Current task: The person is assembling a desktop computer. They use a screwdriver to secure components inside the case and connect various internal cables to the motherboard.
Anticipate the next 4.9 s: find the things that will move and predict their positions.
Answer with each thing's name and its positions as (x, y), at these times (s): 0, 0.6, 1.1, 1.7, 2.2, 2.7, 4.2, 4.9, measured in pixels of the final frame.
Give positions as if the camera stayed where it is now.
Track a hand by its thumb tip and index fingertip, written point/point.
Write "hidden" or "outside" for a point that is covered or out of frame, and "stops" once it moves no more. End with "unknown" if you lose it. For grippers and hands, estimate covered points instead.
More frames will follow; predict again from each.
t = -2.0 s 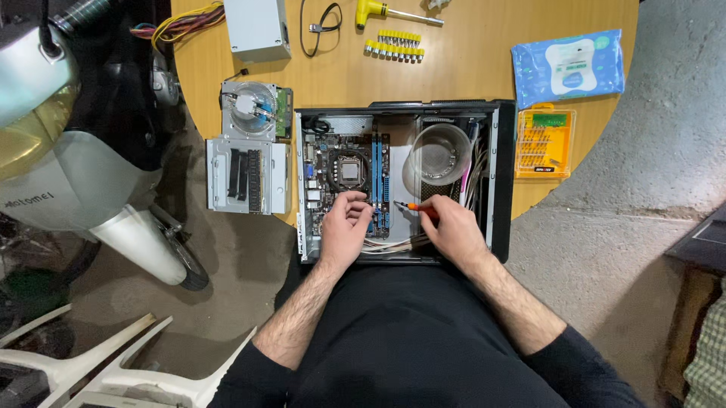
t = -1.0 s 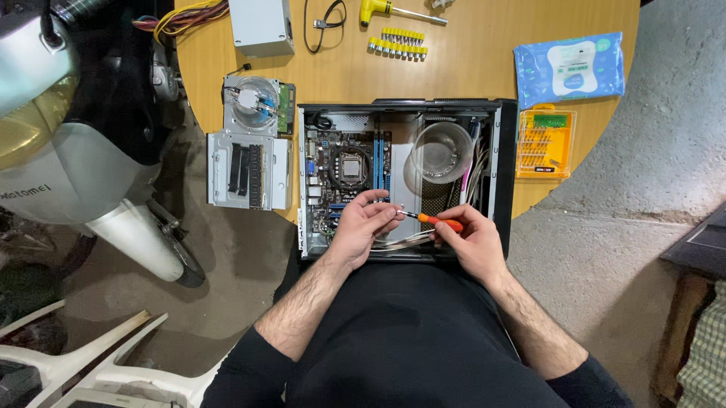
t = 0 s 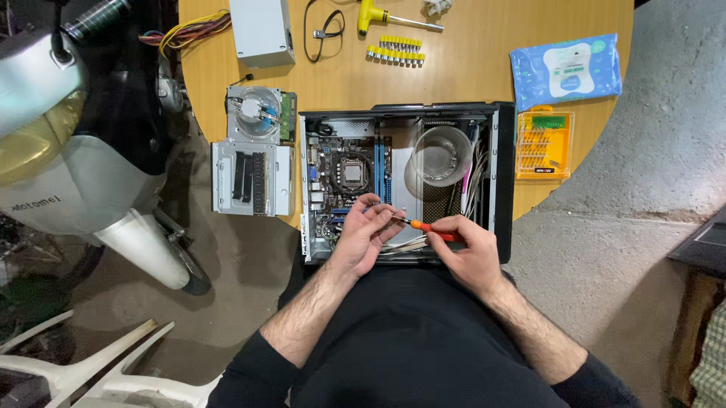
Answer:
orange and red screwdriver: (427, 228) (423, 228) (424, 230) (422, 232) (386, 221) (345, 220) (324, 214) (318, 220)
left hand: (389, 213)/(378, 200) (386, 212)/(374, 201) (385, 213)/(372, 204) (381, 217)/(368, 207) (319, 238)/(311, 239) (319, 246)/(300, 213) (325, 242)/(299, 211) (324, 232)/(301, 201)
right hand: (427, 234)/(431, 229) (425, 235)/(430, 231) (423, 237)/(430, 232) (421, 241)/(426, 234) (389, 226)/(387, 214) (346, 226)/(346, 210) (332, 220)/(326, 210) (325, 222)/(322, 217)

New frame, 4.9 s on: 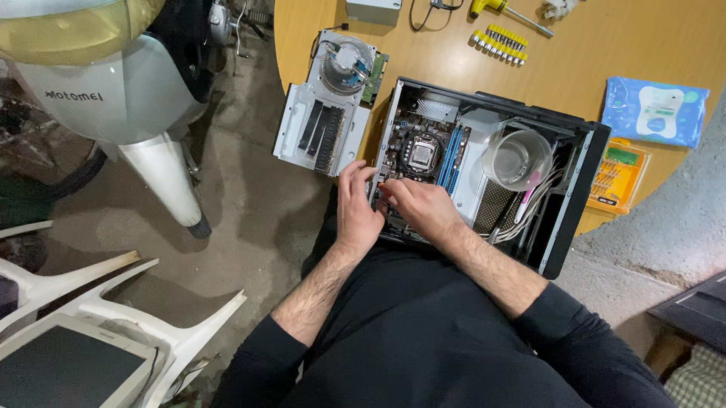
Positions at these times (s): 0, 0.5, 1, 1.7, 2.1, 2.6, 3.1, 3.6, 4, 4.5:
left hand: (382, 204)/(374, 167) (383, 194)/(380, 181) (384, 194)/(382, 181) (384, 190)/(379, 180) (383, 191)/(383, 178) (383, 190)/(383, 174) (381, 193)/(381, 182) (387, 192)/(382, 180) (387, 193)/(383, 179) (384, 188)/(377, 178)
right hand: (391, 194)/(389, 189) (390, 195)/(388, 180) (386, 196)/(382, 184) (382, 192)/(374, 181) (384, 194)/(379, 184) (384, 194)/(379, 188) (382, 194)/(392, 187) (382, 195)/(379, 192) stops

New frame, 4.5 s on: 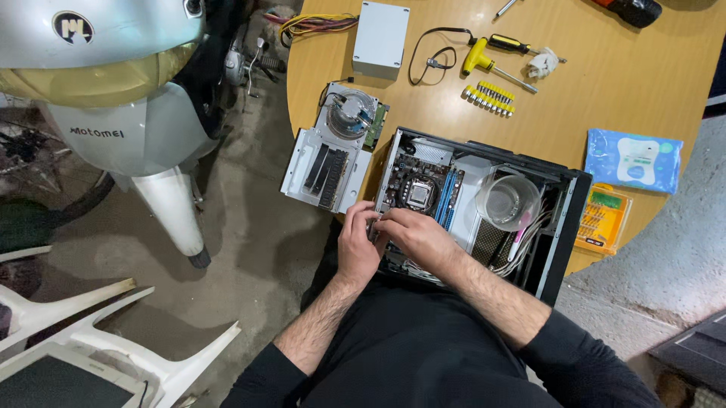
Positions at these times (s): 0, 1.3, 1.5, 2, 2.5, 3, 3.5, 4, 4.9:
orange and red screwdriver: hidden hidden hidden (467, 257) (551, 232) (527, 221) (525, 222) (540, 221) (533, 222)
left hand: (383, 225)/(377, 216) (382, 225)/(373, 215) (386, 227)/(378, 213) (449, 261)/(452, 253) (470, 264)/(470, 256) (463, 259)/(462, 253) stops
right hand: (384, 232)/(379, 230) (385, 227)/(388, 228) (388, 229)/(389, 226) (470, 263)/(478, 246) (556, 238)/(576, 231) (525, 224)/(538, 219) (523, 224)/(532, 219) (541, 224)/(553, 219) (531, 225)/(541, 224)

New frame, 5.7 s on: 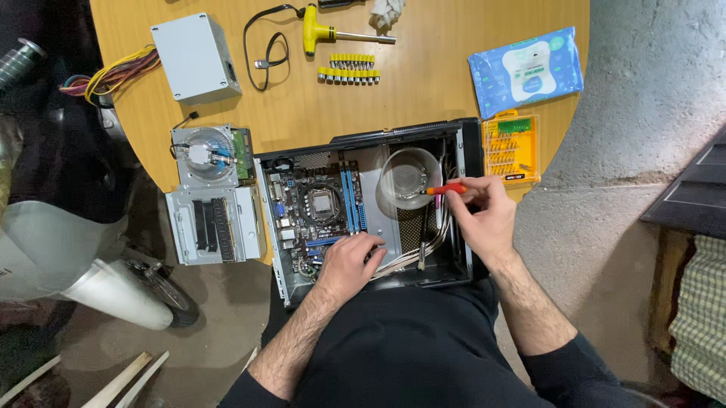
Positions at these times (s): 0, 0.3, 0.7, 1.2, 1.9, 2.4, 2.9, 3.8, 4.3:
orange and red screwdriver: (444, 189) (443, 196) (390, 237) (390, 247) (386, 252) (386, 251) (385, 250) (384, 256) (384, 249)
left hand: (383, 249)/(383, 243) (380, 258)/(377, 254) (344, 280)/(334, 269) (352, 272)/(352, 263) (352, 272)/(349, 262) (351, 272)/(348, 261) (351, 272)/(347, 259) (342, 269)/(346, 258) (339, 274)/(339, 258)
right hand: (450, 193)/(464, 184) (454, 198)/(466, 179) (402, 234)/(403, 217) (402, 245)/(404, 227) (400, 250)/(401, 233) (398, 250)/(399, 233) (397, 248)/(399, 231) (395, 258)/(398, 242) (395, 251)/(400, 234)

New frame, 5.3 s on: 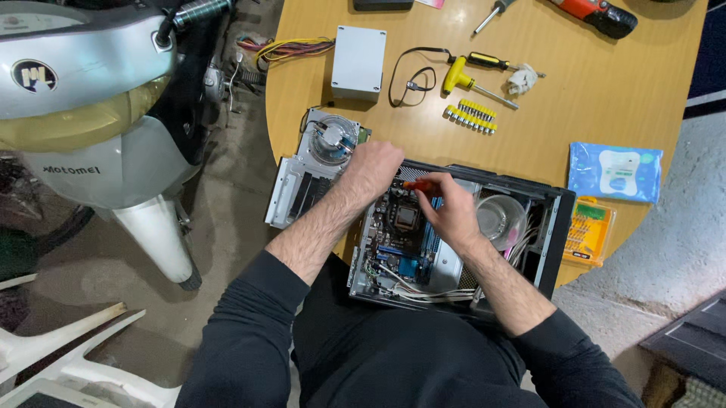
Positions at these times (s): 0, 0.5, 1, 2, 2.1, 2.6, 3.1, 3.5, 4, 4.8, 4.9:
orange and red screwdriver: (419, 186) (415, 186) (413, 184) (412, 183) (411, 183) (408, 185) stops
left hand: (391, 162)/(393, 167) (388, 169)/(393, 169) (391, 172)/(395, 169) (391, 170)/(397, 165) (393, 171)/(397, 165) (391, 169)/(398, 164) (392, 169)/(400, 163) (392, 172)/(398, 165) (396, 174)/(398, 165) stops
right hand: (417, 193)/(423, 177) (412, 193)/(415, 178) (411, 191)/(413, 178) (411, 189)/(412, 178) (411, 189)/(412, 178) (407, 190)/(407, 181) (406, 187)/(401, 184) (408, 186)/(403, 183) (400, 191)/(401, 181) (404, 189)/(397, 186) (407, 185)/(399, 182)

